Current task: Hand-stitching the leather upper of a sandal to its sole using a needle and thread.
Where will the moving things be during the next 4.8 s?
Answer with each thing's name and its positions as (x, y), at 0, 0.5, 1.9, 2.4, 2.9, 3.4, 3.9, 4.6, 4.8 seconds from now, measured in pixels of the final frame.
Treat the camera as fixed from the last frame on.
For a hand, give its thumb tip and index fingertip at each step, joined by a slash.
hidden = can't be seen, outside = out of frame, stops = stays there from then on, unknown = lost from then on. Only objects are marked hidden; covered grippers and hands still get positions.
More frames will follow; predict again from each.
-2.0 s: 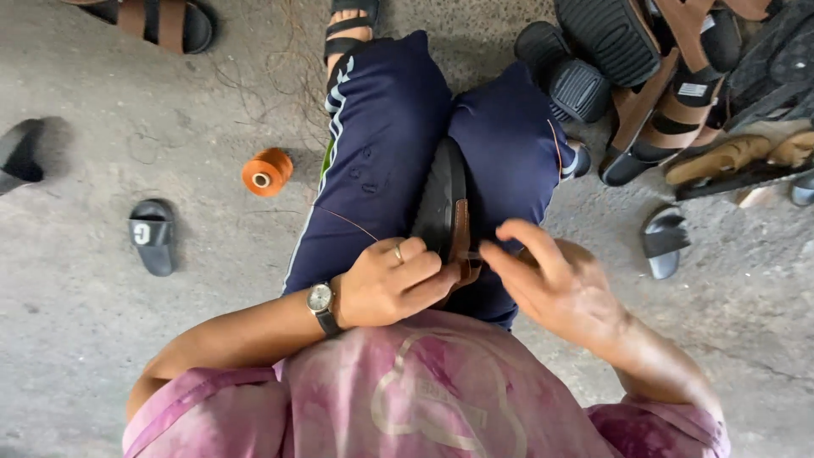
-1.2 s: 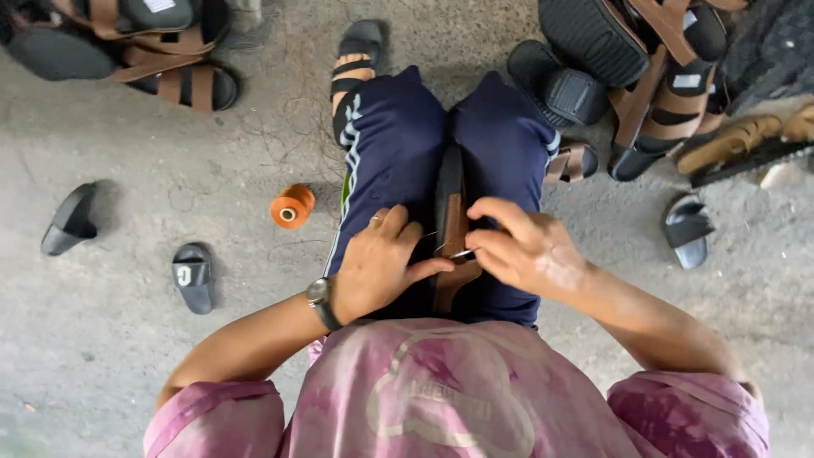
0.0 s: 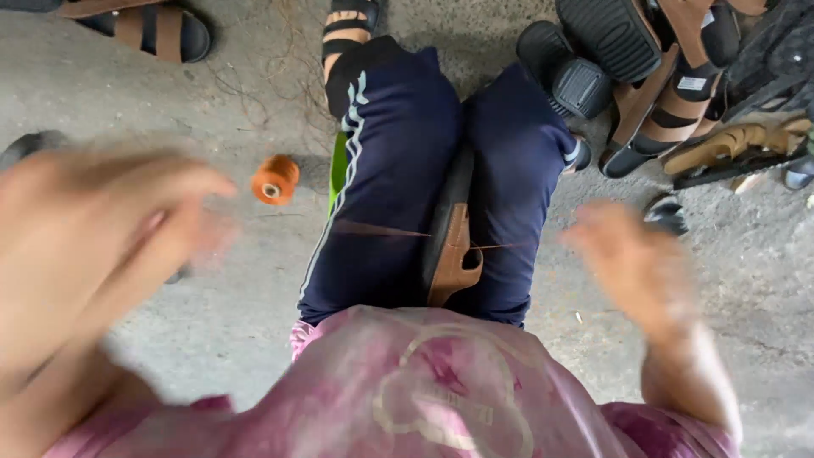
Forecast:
brown strap sandal with black sole: (452, 229) (446, 233) (468, 217) (459, 206) (456, 213) stops
wooden-handled stitching awl: hidden hidden hidden hidden hidden hidden (549, 273) (528, 244) (523, 225)
length of orange thread: (413, 234) (371, 267) hidden (367, 226) (505, 258) (510, 245) (489, 253) (453, 176) (426, 176)
left hand: (199, 203)/(221, 194) (176, 289)/(164, 147) (452, 241)/(451, 219) (463, 269)/(448, 276) (469, 265)/(469, 265) (454, 262)/(447, 260) (463, 262)/(460, 208) (473, 55)/(456, 126) (404, 91)/(389, 76)
right hand: (571, 235)/(586, 197) (500, 255)/(469, 232) (491, 250)/(481, 227) (516, 268)/(496, 256) (532, 268)/(531, 256) (491, 274)/(493, 258) (518, 265)/(503, 255) (490, 244)/(480, 231) (512, 236)/(488, 217)

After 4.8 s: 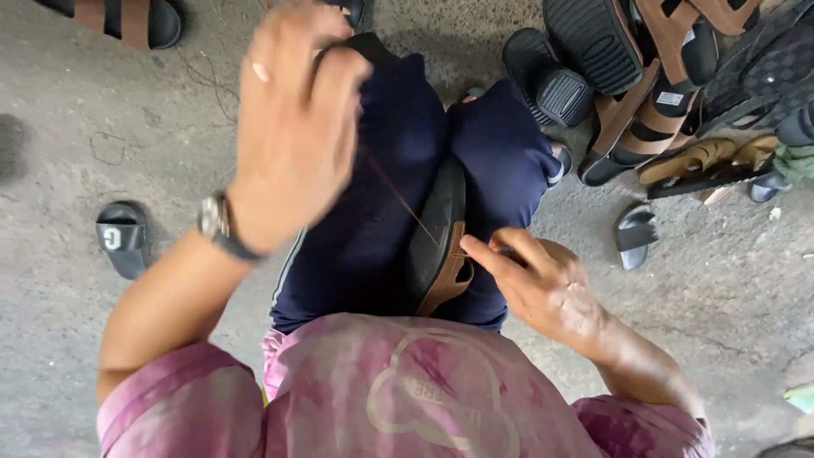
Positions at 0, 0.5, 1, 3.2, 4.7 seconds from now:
wooden-handled stitching awl: (504, 252) (501, 254) hidden (508, 274) hidden
length of orange thread: (407, 207) (347, 206) (340, 204) (461, 273) (429, 241)
left hand: (387, 119)/(371, 105) (440, 282)/(441, 221) (446, 283)/(449, 215) (445, 281)/(411, 261) (444, 264)/(447, 217)
right hand: (493, 261)/(469, 243) (499, 264)/(457, 241) (464, 261)/(459, 238) (483, 305)/(484, 246) (515, 249)/(470, 233)

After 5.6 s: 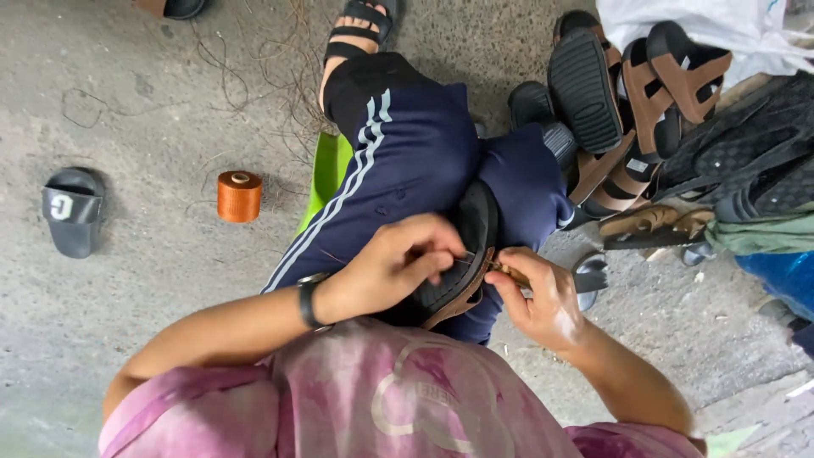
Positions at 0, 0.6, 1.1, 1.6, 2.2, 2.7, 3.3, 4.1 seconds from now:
brown strap sandal with black sole: (466, 254) (482, 244) (477, 260) (477, 254) (475, 257) (470, 248) (472, 253) (485, 251)
wooden-handled stitching awl: (507, 271) (508, 277) (510, 315) (539, 270) hidden hidden hidden hidden
length of orange thread: (466, 258) (494, 275) (481, 273) (500, 202) (464, 244) (461, 245) (490, 265) (504, 247)
left hand: (454, 270)/(462, 258) (492, 292)/(488, 280) (475, 291)/(440, 263) (534, 80)/(485, 136) (472, 275)/(483, 227) (473, 276)/(469, 236) (467, 258)/(468, 241) (498, 291)/(494, 270)
right hand: (488, 274)/(497, 249) (517, 294)/(511, 279) (504, 306)/(494, 281) (503, 265)/(494, 251) (543, 260)/(502, 239) (505, 264)/(493, 247) (555, 257)/(514, 238) (552, 311)/(547, 312)

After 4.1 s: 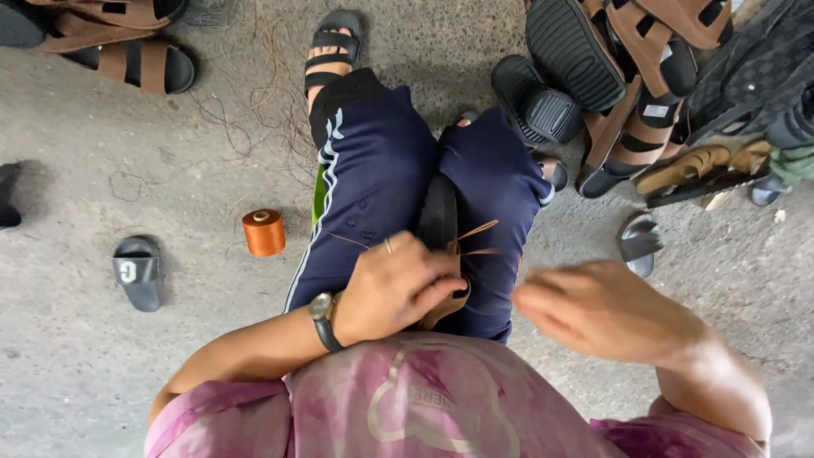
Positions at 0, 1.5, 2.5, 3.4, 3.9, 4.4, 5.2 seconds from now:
brown strap sandal with black sole: (441, 244) (442, 267) (445, 251) (440, 257) (437, 243) (440, 250) (440, 264)
wooden-handled stitching awl: hidden (535, 254) (483, 243) (481, 252) (480, 257) (479, 265) (477, 279)
length of orange thread: (476, 235) (487, 260) (421, 211) hidden hidden (478, 256) (460, 265)
left hand: (460, 282)/(451, 262) (448, 284)/(415, 229) (352, 81)/(346, 76) (438, 278)/(437, 228) (389, 267)/(396, 276) (447, 280)/(437, 250) (443, 294)/(436, 245)
right hand: (537, 292)/(530, 294) (511, 275)/(546, 261) (492, 252)/(476, 229) (488, 264)/(459, 249) (470, 267)/(472, 242) (545, 276)/(497, 240) (485, 271)/(476, 259)

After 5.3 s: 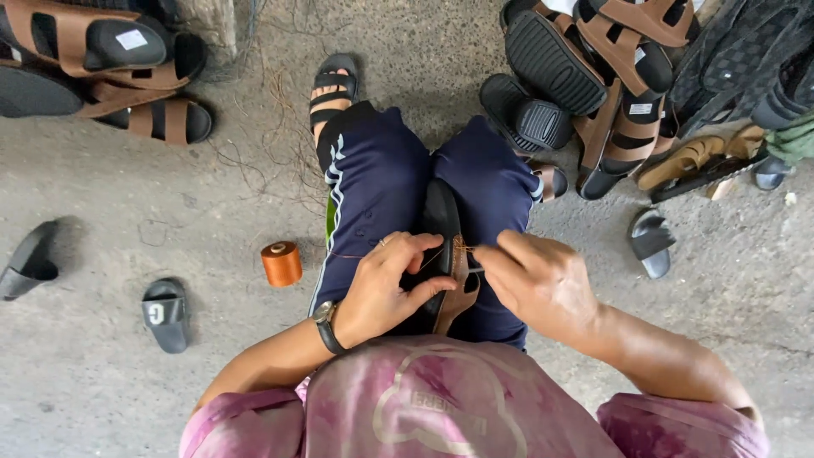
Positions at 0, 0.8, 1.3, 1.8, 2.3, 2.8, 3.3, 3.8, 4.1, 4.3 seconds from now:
wooden-handled stitching awl: (482, 270) (486, 350) hidden hidden hidden hidden hidden (539, 265) (544, 272) (557, 277)
red thread snips: hidden (516, 232) (516, 232) (516, 232) (498, 219) (508, 250) (515, 249) (505, 254) (505, 258) (514, 267)
length of orange thread: (464, 249) (461, 268) (443, 247) (494, 247) (481, 229) (471, 243) (414, 246) (362, 248) (340, 248) (344, 249)
left hand: (452, 283)/(440, 240) (415, 251)/(411, 222) (427, 267)/(402, 244) (420, 239)/(411, 195) (464, 232)/(467, 233) (457, 243)/(463, 237) (398, 222)/(395, 194) (441, 254)/(435, 247) (446, 256)/(432, 256) (443, 254)/(434, 260)
right hand: (493, 254)/(476, 254) (485, 332)/(484, 332) (513, 303)/(494, 305) (558, 225)/(565, 220) (496, 224)/(498, 225) (498, 261)/(508, 229) (494, 243)/(498, 221) (488, 251)/(497, 221) (494, 260)/(502, 231) (506, 264)/(511, 234)

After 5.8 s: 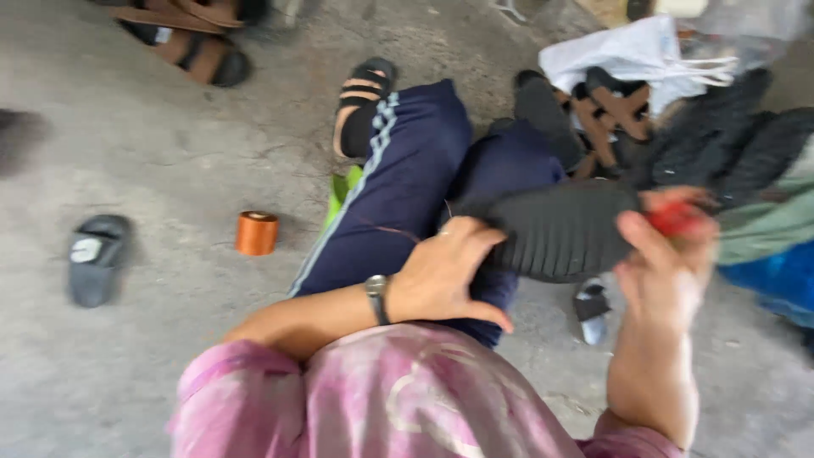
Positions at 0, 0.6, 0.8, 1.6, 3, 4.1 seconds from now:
brown strap sandal with black sole: (549, 232) (601, 31) (601, 31) (466, 38) (297, 29) hidden
brown strap sandal with black sole: (537, 215) (537, 215) (537, 215) (560, 211) (517, 279) (520, 233)
wooden-handled stitching awl: hidden (627, 270) (537, 314) hidden hidden (515, 301)
red thread snips: (672, 219) (667, 253) (566, 305) hidden (560, 304) hidden
length of orange thread: (394, 232) hidden hidden hidden (387, 274) (394, 262)
left hand: (505, 327)/(504, 242) (440, 59)/(437, 26) (485, 39)/(482, 7) (393, 52)/(398, 46) (473, 311)/(453, 246) (472, 306)/(476, 246)
right hand: (619, 219)/(650, 216) (635, 251)/(634, 257) (553, 292)/(555, 300) (512, 234)/(518, 249) (488, 264)/(478, 243) (507, 303)/(487, 284)

